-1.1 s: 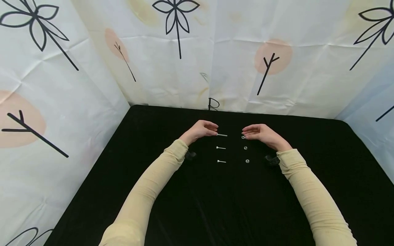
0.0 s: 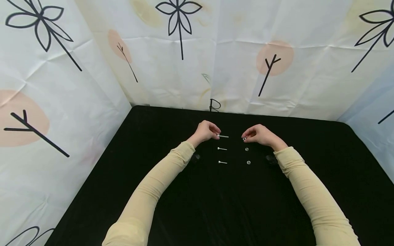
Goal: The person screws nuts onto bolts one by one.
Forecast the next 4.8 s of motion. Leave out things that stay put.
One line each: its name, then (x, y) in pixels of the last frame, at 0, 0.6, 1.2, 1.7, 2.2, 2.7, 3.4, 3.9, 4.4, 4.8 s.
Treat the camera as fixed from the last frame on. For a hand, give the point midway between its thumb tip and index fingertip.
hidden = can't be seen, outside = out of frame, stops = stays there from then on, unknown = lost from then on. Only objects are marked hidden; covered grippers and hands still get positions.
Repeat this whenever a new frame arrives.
long silver bolt: (223, 137) (222, 134) (227, 128) (230, 127) stops
silver hex nut: (244, 139) (245, 138) (244, 129) (239, 127) stops
left hand: (219, 136) (218, 134) (221, 127) (224, 127) stops
right hand: (243, 139) (245, 138) (245, 129) (240, 127) (239, 128) stops

